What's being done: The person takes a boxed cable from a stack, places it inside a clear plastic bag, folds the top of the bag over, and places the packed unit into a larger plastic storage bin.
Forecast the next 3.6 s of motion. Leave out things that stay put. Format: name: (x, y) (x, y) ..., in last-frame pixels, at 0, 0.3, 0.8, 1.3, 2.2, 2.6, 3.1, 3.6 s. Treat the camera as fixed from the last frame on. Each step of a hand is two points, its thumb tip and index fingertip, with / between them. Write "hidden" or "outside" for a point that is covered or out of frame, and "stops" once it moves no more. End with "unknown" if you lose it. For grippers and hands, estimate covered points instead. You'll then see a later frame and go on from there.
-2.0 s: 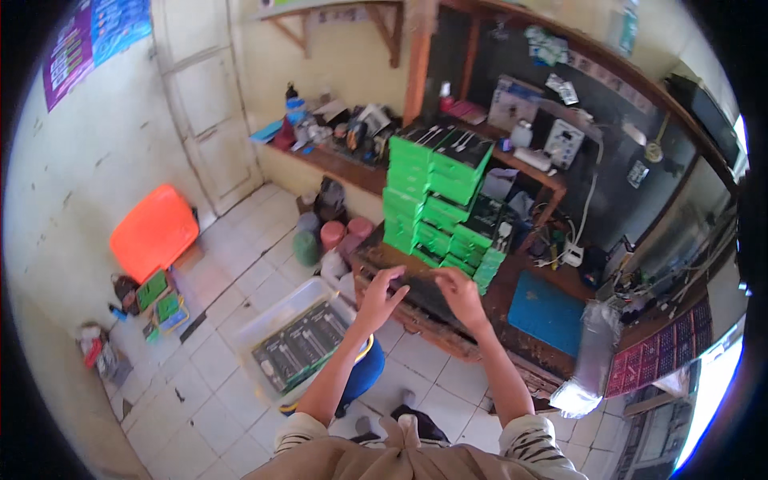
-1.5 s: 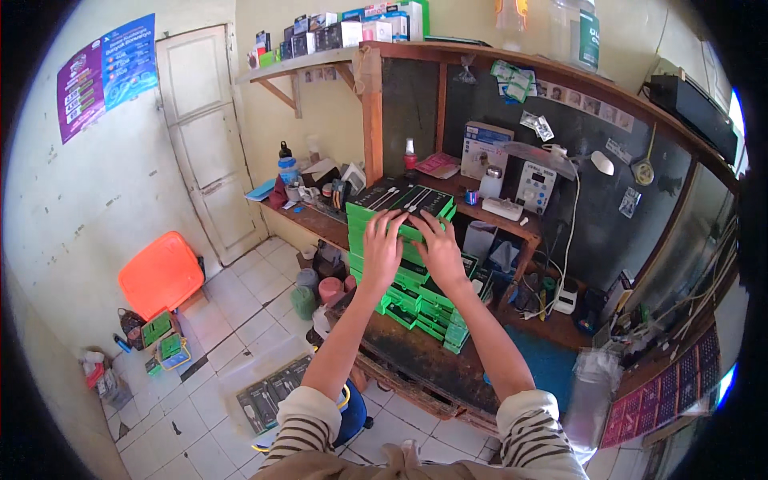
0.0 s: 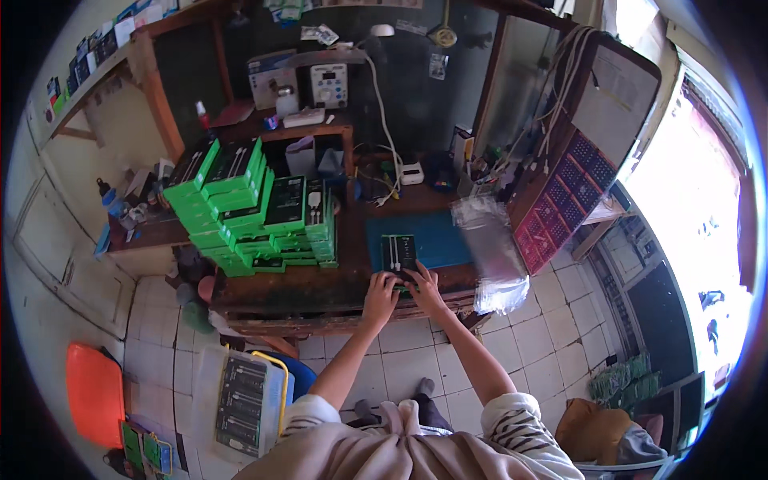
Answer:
clear plastic bag: hidden hidden (481, 247) (469, 242) (377, 256) (358, 273) (365, 282) (361, 273)
left hand: (399, 293)/(401, 282) (457, 287)/(458, 272) (487, 285)/(481, 262) (472, 244)/(469, 245) (362, 257)/(360, 246) (340, 265)/(342, 284) (391, 246)/(396, 232) (382, 231)/(373, 230)
right hand: (409, 285)/(409, 268) (474, 277)/(478, 263) (495, 270)/(496, 262) (488, 258)/(491, 254) (425, 248)/(422, 252) (404, 251)/(407, 251) (399, 253)/(396, 248) (387, 240)/(389, 237)

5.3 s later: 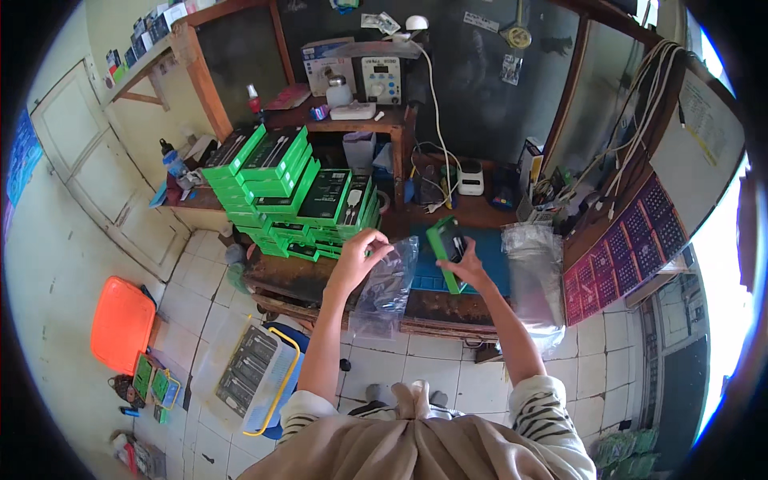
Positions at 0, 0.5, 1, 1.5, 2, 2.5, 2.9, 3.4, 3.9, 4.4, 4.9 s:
green and black cable box: (449, 252) (495, 215) (485, 194) (455, 217) (459, 227) (449, 232) (445, 240) (448, 236) (448, 233) (417, 206) (423, 214)
clear plastic bag: (384, 289) (404, 287) (409, 286) (392, 290) (413, 298) (417, 305) (429, 304) (429, 305) (421, 301) (421, 290) (430, 291)
left hand: (391, 248)/(385, 242) (424, 253)/(420, 245) (419, 252)/(419, 243) (403, 247)/(402, 240) (400, 261)/(398, 253) (399, 270)/(398, 262) (395, 268)/(397, 259) (419, 271)/(407, 238) (423, 258)/(411, 226) (406, 237)/(384, 203) (410, 244)/(392, 210)
right hand: (434, 265)/(459, 238) (495, 221)/(488, 214) (470, 210)/(472, 201) (445, 244)/(451, 227) (456, 257)/(457, 234) (451, 261)/(451, 232) (450, 266)/(458, 230) (451, 262)/(460, 231) (446, 265)/(458, 229) (452, 247)/(454, 236) (456, 238)/(458, 230)

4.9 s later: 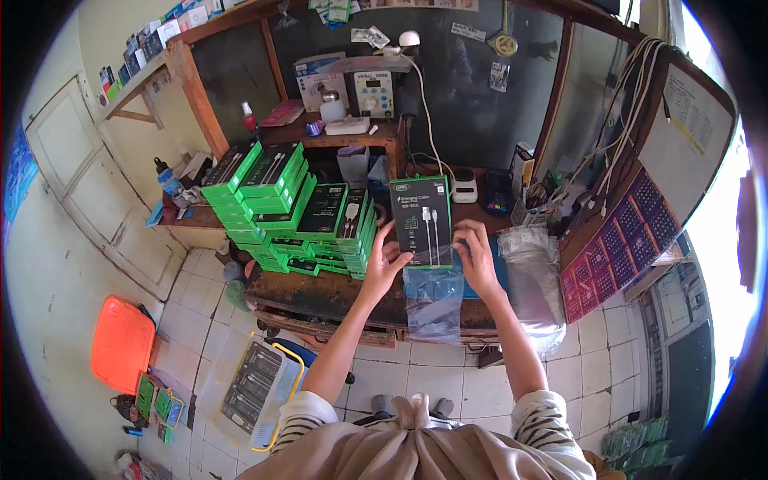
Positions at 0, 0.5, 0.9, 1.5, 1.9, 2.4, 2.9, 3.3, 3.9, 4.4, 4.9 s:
green and black cable box: (422, 223) (429, 237) (426, 248) (423, 263) (427, 272) (427, 275) (425, 275) (421, 275) (422, 270) (414, 282) (412, 281)
clear plastic bag: (433, 299) (433, 307) (429, 307) (419, 300) (425, 295) (427, 290) (428, 260) (423, 252) (426, 238) (418, 253) (411, 264)
left hand: (411, 254)/(392, 221) (414, 267)/(390, 204) (413, 272)/(399, 211) (416, 265)/(410, 234) (414, 262)/(409, 255) (420, 262)/(419, 255) (418, 216)/(418, 215) (414, 213)/(412, 204) (415, 226)/(415, 224) (403, 236)/(403, 239) (396, 248)/(390, 253)
right hand: (456, 246)/(458, 237) (447, 270)/(470, 208) (446, 272)/(458, 206) (442, 260)/(446, 235) (442, 268)/(443, 250) (448, 261)/(454, 248) (457, 224)/(458, 221) (460, 212)/(462, 211) (446, 232)/(445, 235) (442, 242)/(443, 248) (442, 248)/(442, 254)

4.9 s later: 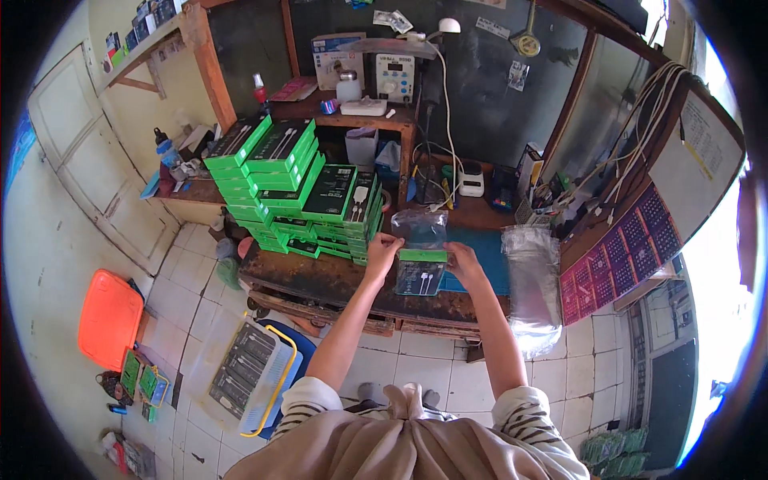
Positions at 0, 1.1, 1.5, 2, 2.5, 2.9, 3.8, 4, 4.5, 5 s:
green and black cable box: (420, 271) (416, 280) (351, 312) (223, 381) (227, 396) stops
clear plastic bag: (420, 253) (416, 278) (350, 310) (222, 380) (226, 396) stops
left hand: (403, 236)/(396, 241) (404, 295)/(391, 281) (360, 339)/(345, 322) (251, 393)/(252, 393) (255, 402)/(235, 400) (263, 403)/(243, 397) (274, 342)/(264, 331) (318, 311)/(314, 297) (328, 224)/(311, 218) (335, 220)/(316, 214)
right hand: (448, 240)/(447, 246) (423, 290)/(426, 281) (376, 302)/(378, 301) (259, 375)/(261, 361) (251, 391)/(256, 385) (258, 397)/(252, 384) (281, 335)/(279, 329) (336, 303)/(335, 298) (346, 228)/(336, 201) (356, 214)/(342, 195)

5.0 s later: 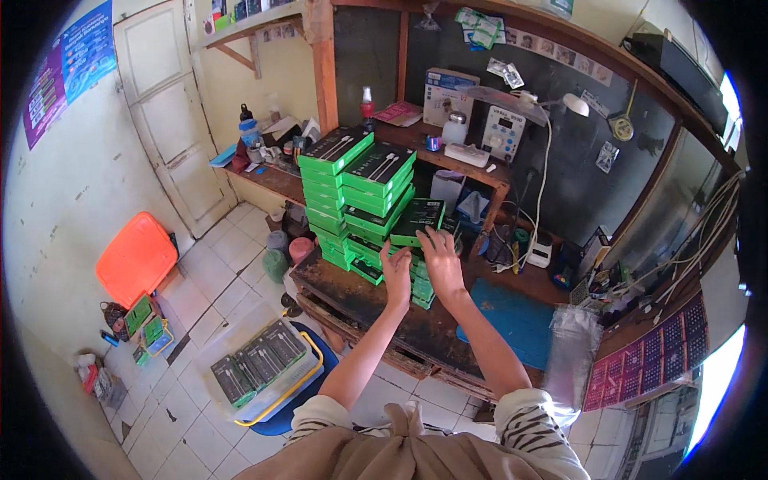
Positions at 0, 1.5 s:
green and black cable box: (418, 222) (502, 329)
left hand: (408, 254)/(390, 242) (503, 334)/(501, 314)
right hand: (431, 254)/(424, 232) (546, 369)/(555, 363)

